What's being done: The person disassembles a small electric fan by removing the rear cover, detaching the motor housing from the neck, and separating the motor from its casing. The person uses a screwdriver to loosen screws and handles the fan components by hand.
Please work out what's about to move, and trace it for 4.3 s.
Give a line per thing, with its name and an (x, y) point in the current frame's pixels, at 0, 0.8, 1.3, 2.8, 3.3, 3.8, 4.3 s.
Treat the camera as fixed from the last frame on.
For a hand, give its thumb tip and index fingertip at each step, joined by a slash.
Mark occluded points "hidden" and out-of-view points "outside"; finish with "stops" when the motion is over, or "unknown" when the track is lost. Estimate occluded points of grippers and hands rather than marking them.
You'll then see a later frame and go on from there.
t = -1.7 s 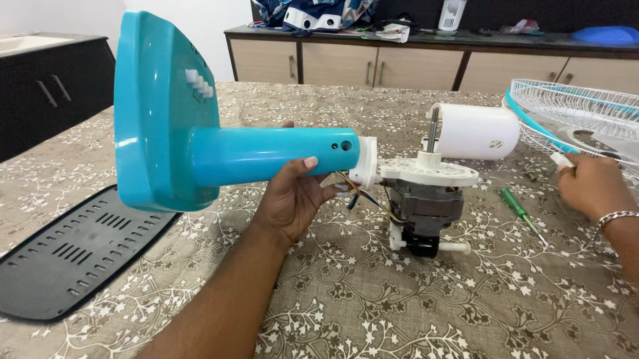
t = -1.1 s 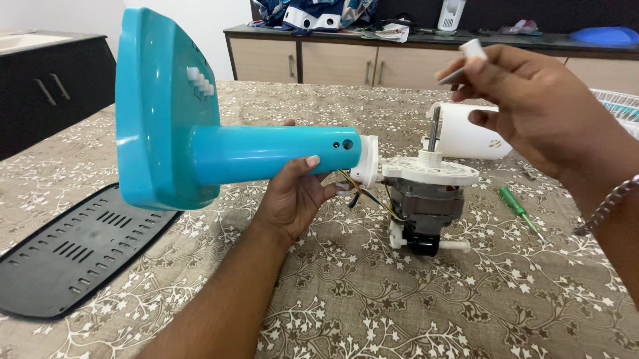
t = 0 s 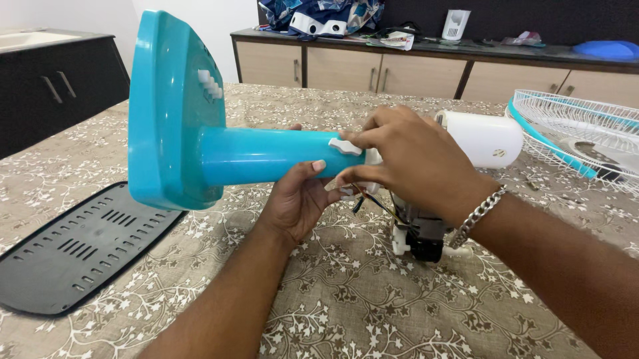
right hand: (347, 185)/(350, 142) (354, 193)/(389, 184) (344, 161)/(344, 129) (411, 124)/(416, 115) (374, 221)/(395, 209) (380, 226)/(385, 186) (546, 137)/(556, 140)

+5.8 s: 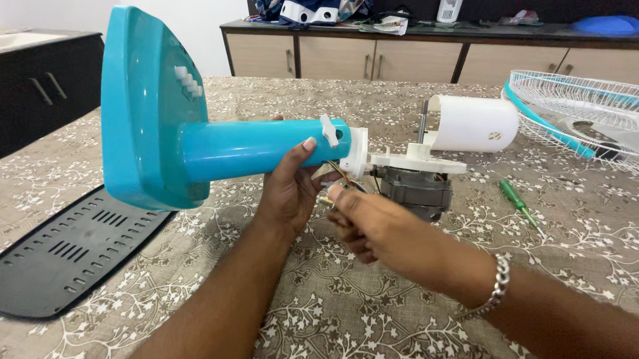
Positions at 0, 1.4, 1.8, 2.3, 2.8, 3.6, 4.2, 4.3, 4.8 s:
small brass bolt: (326, 200) (325, 224) (322, 240) (324, 245) (320, 246) (381, 173) hidden hidden hidden
right hand: (338, 193)/(355, 231) (329, 240)/(335, 252) (326, 250)/(349, 263) (328, 253)/(347, 261) (329, 247)/(346, 251) (379, 203)/(399, 209) (465, 167)/(464, 172) (457, 177)/(471, 197) (455, 181)/(471, 200)

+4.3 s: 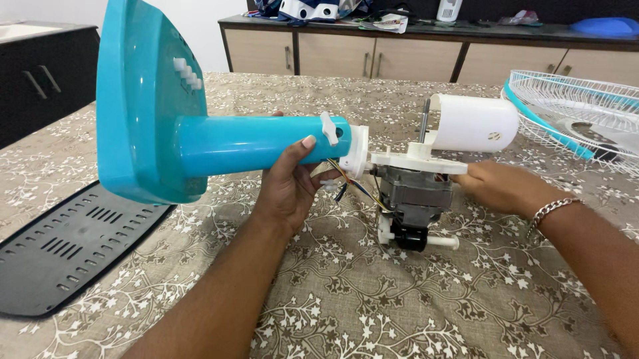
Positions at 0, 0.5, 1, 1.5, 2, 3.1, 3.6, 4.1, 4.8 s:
small brass bolt: hidden hidden (452, 178) (455, 178) hidden hidden (436, 64) (343, 128) hidden
right hand: (457, 176)/(470, 196) (454, 180)/(470, 199) (456, 185)/(466, 193) (457, 181)/(474, 199) (456, 176)/(470, 195) (473, 156)/(471, 178) (454, 80)/(454, 75) (357, 117)/(350, 118) (339, 134)/(339, 114)

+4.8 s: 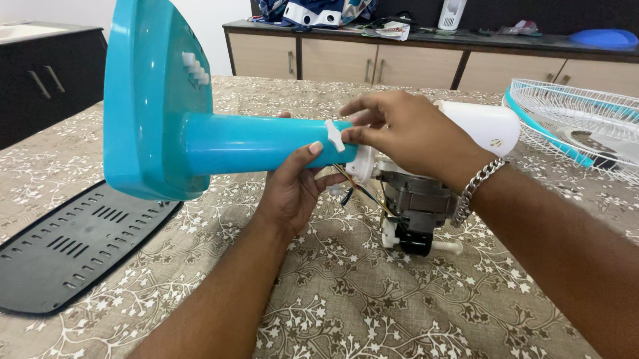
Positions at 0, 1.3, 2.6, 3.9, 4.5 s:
turquoise fan stand with attached motor: (249, 145) (248, 144) (243, 135) stops
white wing-knob screw: (334, 136) (332, 136) (331, 130) (326, 128) (331, 119)
left hand: (313, 148)/(288, 114) (309, 148)/(291, 113) (304, 145)/(299, 118) (302, 144)/(302, 120) (302, 146)/(297, 117)
right hand: (345, 139)/(345, 119) (453, 200)/(458, 202) (331, 144)/(335, 120) (337, 123)/(331, 116) (342, 129)/(345, 122)

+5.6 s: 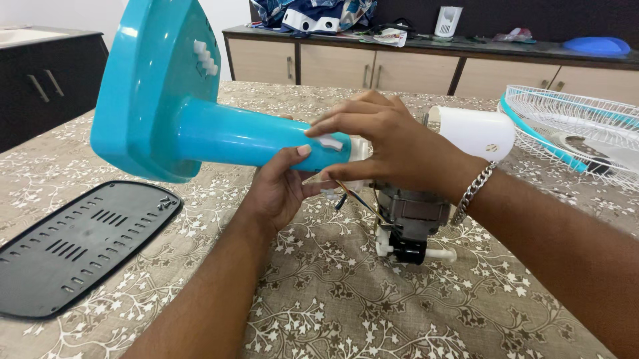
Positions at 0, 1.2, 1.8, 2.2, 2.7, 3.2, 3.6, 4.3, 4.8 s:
white wing-knob screw: (329, 143) (329, 143) (330, 142) (331, 141) (331, 142) (324, 132) (330, 136) (328, 134) (331, 123)
left hand: (300, 148)/(318, 139) (298, 151)/(306, 131) (300, 148)/(320, 143) (302, 149)/(314, 136) (299, 152)/(306, 130) (299, 150)/(318, 141) (298, 151)/(297, 121) (299, 150)/(313, 133) (308, 148)/(322, 136)
right hand: (325, 185)/(316, 138) (323, 141)/(350, 112) (330, 163)/(310, 155) (328, 166)/(330, 129) (331, 179)/(308, 132) (312, 152)/(330, 130) (323, 171)/(368, 146) (320, 160)/(331, 133) (323, 136)/(331, 112)

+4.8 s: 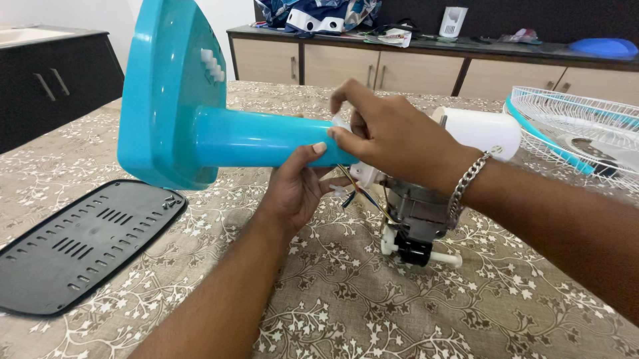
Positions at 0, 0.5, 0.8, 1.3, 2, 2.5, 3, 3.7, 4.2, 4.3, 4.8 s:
turquoise fan stand with attached motor: (256, 139) (262, 131) (260, 134) (262, 137) (261, 135) (259, 120) (256, 121) stops
white wing-knob screw: (340, 123) (338, 125) (335, 127) (327, 133) (342, 135) (349, 137) (344, 130) (346, 131) (339, 125) (342, 129) (346, 138)
left hand: (317, 147)/(331, 136) (318, 143)/(334, 134) (314, 142)/(332, 135) (313, 147)/(329, 138) (313, 149)/(313, 121) (319, 142)/(329, 125) (318, 142)/(330, 130) (316, 143)/(326, 130) (319, 145)/(331, 133) (322, 143)/(332, 145) (316, 144)/(331, 133)
right hand: (333, 135)/(341, 112) (332, 133)/(365, 136) (336, 140)/(366, 116) (321, 141)/(332, 132) (348, 157)/(329, 137) (322, 123)/(363, 129) (340, 146)/(337, 127) (357, 157)/(331, 125) (323, 142)/(363, 131) (336, 160)/(368, 128) (357, 159)/(333, 139)

